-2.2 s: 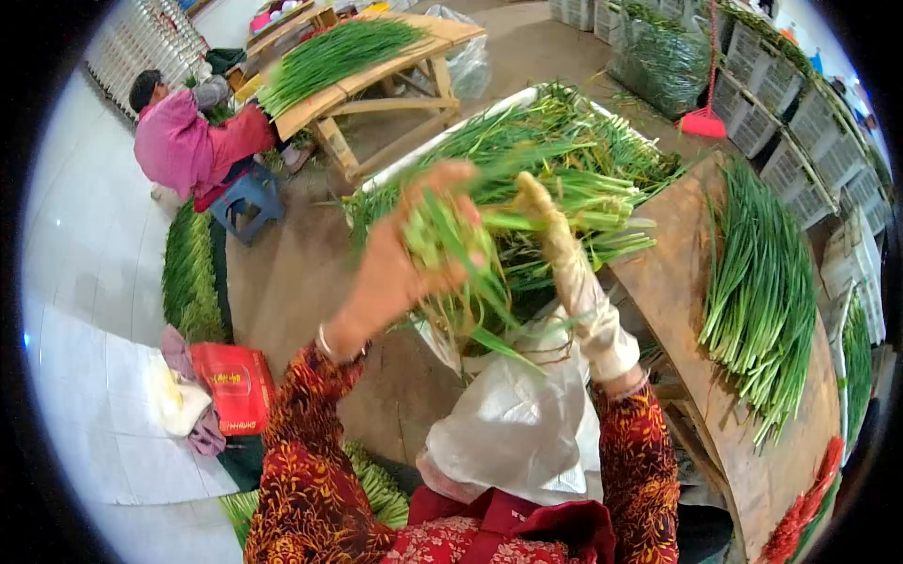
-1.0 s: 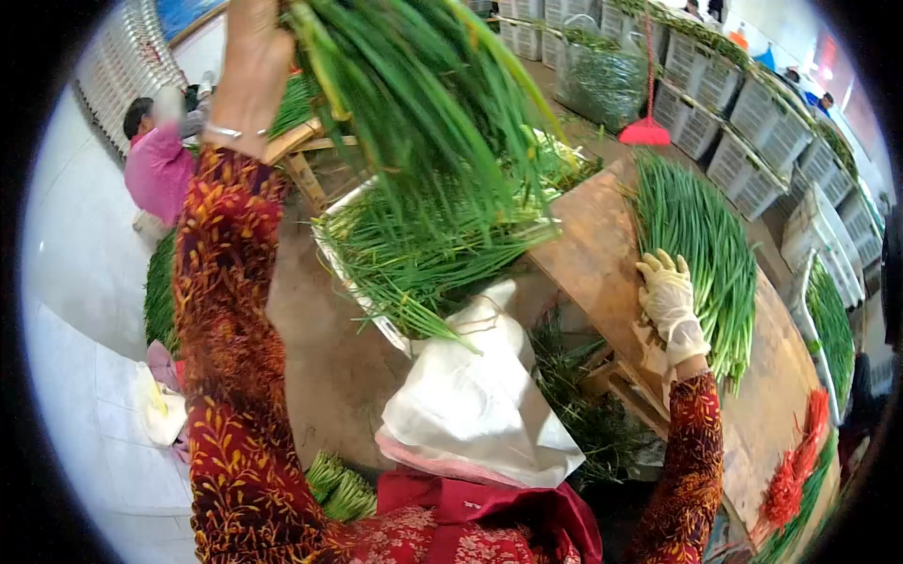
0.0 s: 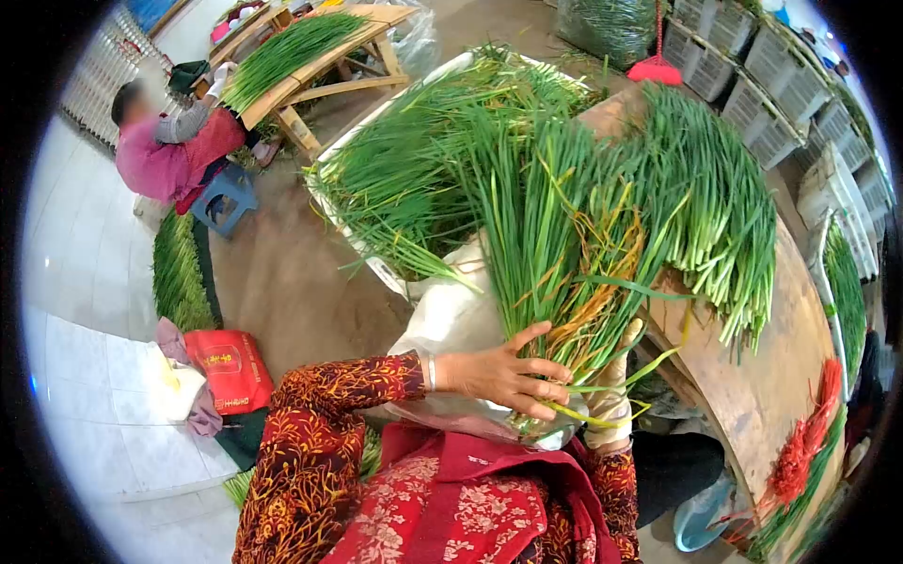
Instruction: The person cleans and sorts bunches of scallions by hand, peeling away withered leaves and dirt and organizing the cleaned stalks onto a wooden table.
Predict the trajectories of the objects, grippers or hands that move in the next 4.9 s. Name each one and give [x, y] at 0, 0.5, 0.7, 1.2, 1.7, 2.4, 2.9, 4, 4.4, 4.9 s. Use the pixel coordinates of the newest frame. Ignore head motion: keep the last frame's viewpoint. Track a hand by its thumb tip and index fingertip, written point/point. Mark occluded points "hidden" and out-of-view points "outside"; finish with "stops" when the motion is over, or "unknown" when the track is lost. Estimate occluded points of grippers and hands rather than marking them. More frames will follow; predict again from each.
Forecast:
bunch of green scallions: [571, 261] [550, 244] [556, 236] [568, 235] [686, 103] [665, 11] [635, 18] [646, 131] [614, 138] [636, 41]
left hand: [533, 404]/[552, 416] [481, 322]/[482, 242] [513, 223]/[499, 218] [565, 216]/[569, 219] [701, 141]/[664, 80] [667, 35]/[648, 10] [643, 0]/outside unknown
right hand: [635, 326]/[583, 304] [601, 301]/[573, 288] [626, 283]/[589, 272] [603, 261]/[579, 247] [700, 219]/[666, 155] [656, 56]/[661, 35] [641, 30]/[636, 12] [601, 331]/[610, 301] [614, 362]/[608, 346] [757, 296]/[802, 197]

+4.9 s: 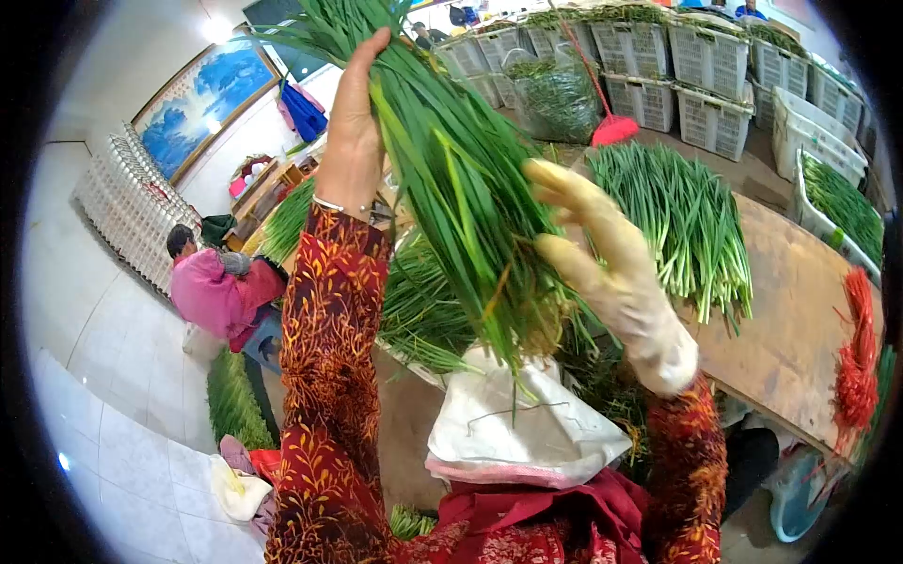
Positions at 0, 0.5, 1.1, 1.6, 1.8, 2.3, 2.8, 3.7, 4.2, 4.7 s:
bunch of green scallions: [451, 162] [449, 181] [471, 142] [440, 187] [433, 180] [437, 208] [433, 218] [444, 214] [449, 187] [452, 205]
left hand: [382, 35]/[401, 39] [345, 55]/[370, 58] [419, 34]/[435, 42] [344, 83]/[344, 55] [319, 56]/[337, 46] [308, 27]/[344, 15] [314, 49]/[348, 44] [315, 65]/[343, 56] [296, 76]/[325, 61] [306, 77]/[341, 68]
right hand: [544, 248]/[542, 176] [564, 410]/[565, 408] [492, 208]/[504, 187] [613, 431]/[619, 426] [626, 357]/[641, 321] [602, 302]/[532, 294] [591, 396]/[588, 395] [617, 293]/[559, 270] [569, 288]/[547, 255] [577, 301]/[563, 267]

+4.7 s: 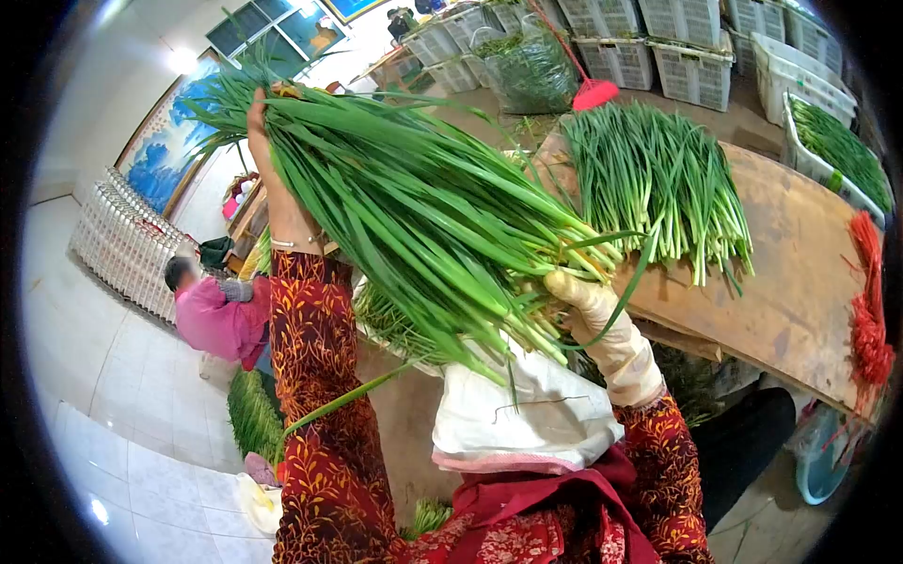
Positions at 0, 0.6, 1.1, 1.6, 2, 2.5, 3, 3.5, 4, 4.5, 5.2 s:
bunch of green scallions: [416, 197] [434, 215] [408, 193] [390, 217] [395, 212] [365, 184] [442, 165] [536, 170] [471, 237] [410, 230] [408, 223]
left hand: [253, 101]/[285, 86] [288, 104]/[311, 87] [284, 113]/[290, 91] [258, 120]/[289, 110] [272, 121]/[294, 103] [252, 105]/[275, 94] [406, 61]/[412, 56] [556, 129]/[481, 13] [394, 89]/[421, 76] [309, 137]/[324, 141] [281, 134]/[295, 135]
right hand: [546, 279]/[531, 245] [583, 320]/[558, 305] [619, 396]/[613, 387] [541, 278]/[526, 290] [530, 354]/[515, 294] [621, 398]/[623, 364] [426, 223]/[456, 106] [533, 137]/[519, 104] [555, 286]/[550, 240] [655, 372]/[643, 380] [621, 352]/[615, 358]

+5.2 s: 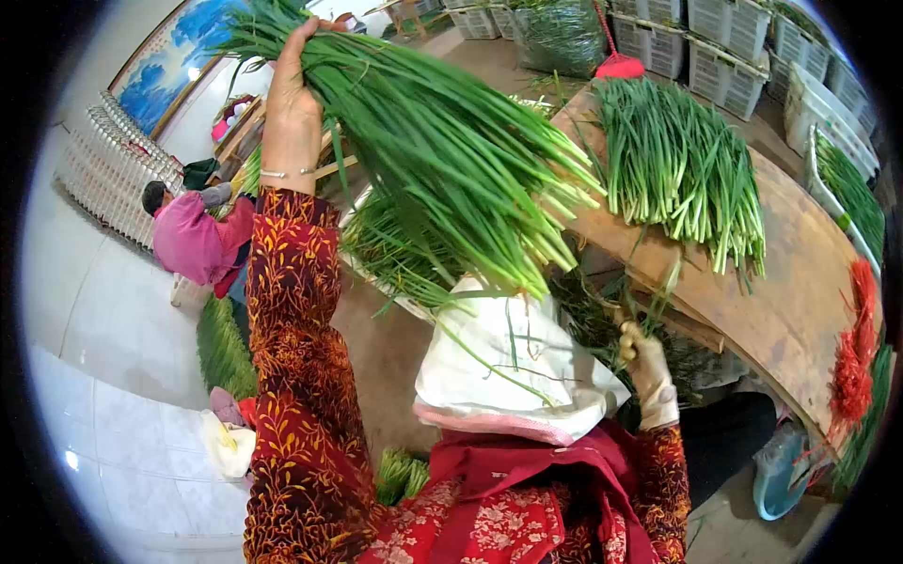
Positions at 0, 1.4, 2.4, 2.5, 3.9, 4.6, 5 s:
bunch of green scallions: [437, 141] [453, 137] [439, 123] [438, 120] [453, 156] [442, 169] [438, 163]
left hand: [310, 21]/[327, 24] [324, 15]/[339, 19] [303, 8]/[316, 14] [302, 9]/[313, 14] [310, 28]/[319, 19] [278, 49]/[292, 35] [268, 52]/[280, 33]
right hand: [627, 323]/[620, 329] [565, 274]/[540, 254] [560, 254]/[532, 237] [562, 243]/[535, 233] [641, 269]/[612, 313] [634, 266]/[585, 235] [627, 265]/[589, 231]

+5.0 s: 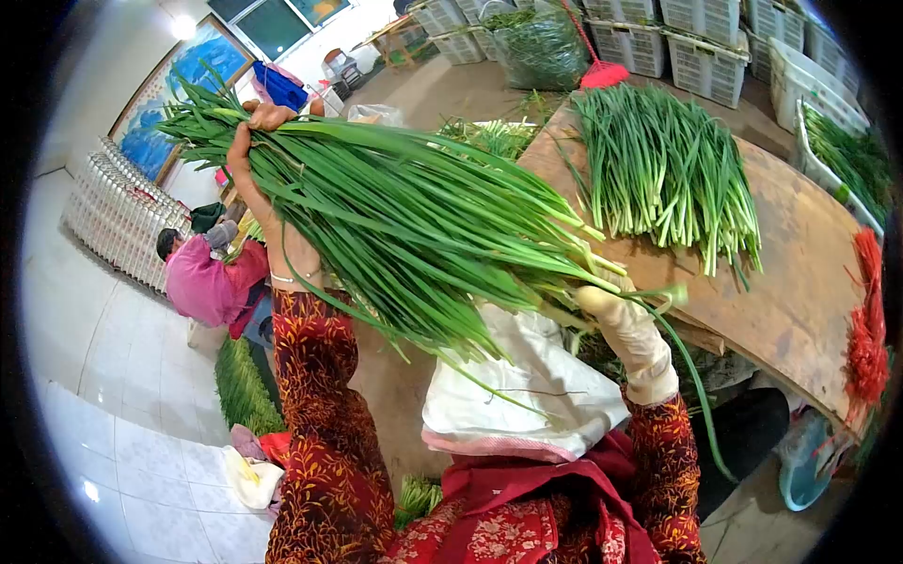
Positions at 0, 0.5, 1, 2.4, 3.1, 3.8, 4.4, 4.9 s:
bunch of green scallions: [409, 211] [422, 220] [394, 231] [385, 218] [374, 224] [369, 218] [376, 225] [370, 202]
left hand: [243, 129]/[252, 109] [265, 119]/[280, 96] [260, 137]/[267, 131] [247, 118]/[256, 114] [251, 126]/[263, 119] [232, 126]/[242, 117] [240, 149]/[252, 132] [230, 121]/[249, 115]
right hand: [591, 290]/[561, 257] [664, 237]/[647, 276] [616, 289]/[601, 298] [546, 241]/[538, 250] [502, 266]/[508, 253] [532, 275]/[523, 279] [609, 367]/[599, 370] [525, 243]/[511, 251]

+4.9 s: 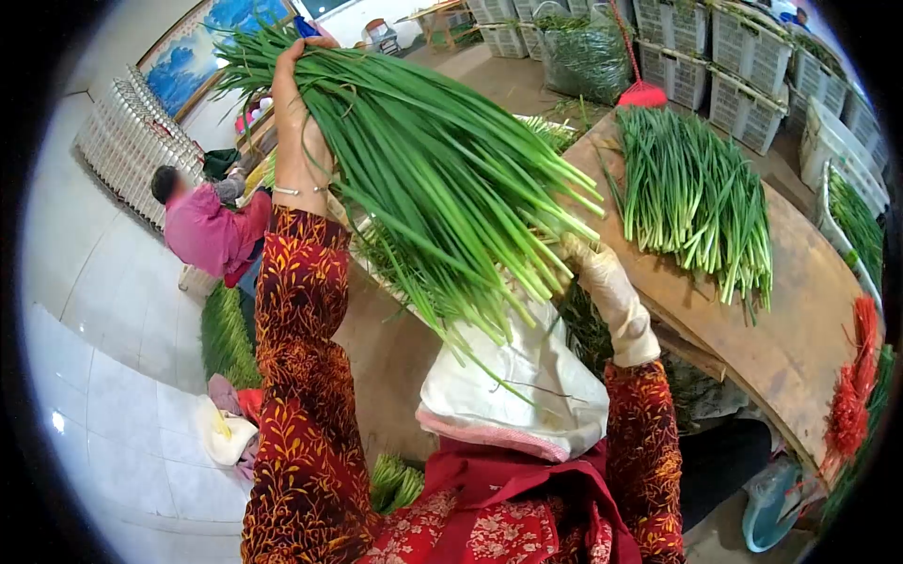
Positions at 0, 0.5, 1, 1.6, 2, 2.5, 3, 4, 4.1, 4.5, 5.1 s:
bunch of green scallions: [430, 162] [435, 171] [443, 179] [429, 178] [439, 180] [457, 168] [720, 139] [664, 183] stops
left hand: [301, 44]/[323, 44] [294, 55]/[321, 41] [305, 61]/[323, 41] [307, 60]/[322, 51] [320, 64]/[322, 35] [355, 68]/[338, 23] outside [669, 89]/[647, 90] [630, 88]/[615, 84] [591, 176]/[581, 163] [632, 217]/[626, 210]
right hand: [570, 236]/[551, 243] [602, 260]/[584, 248] [589, 256]/[582, 253] [601, 334]/[607, 325] [571, 249]/[564, 226] [594, 377]/[600, 376] [609, 404]/[611, 408] [604, 402]/[607, 401] [612, 395]/[617, 399] [623, 402]/[643, 380] [685, 215]/[692, 190]

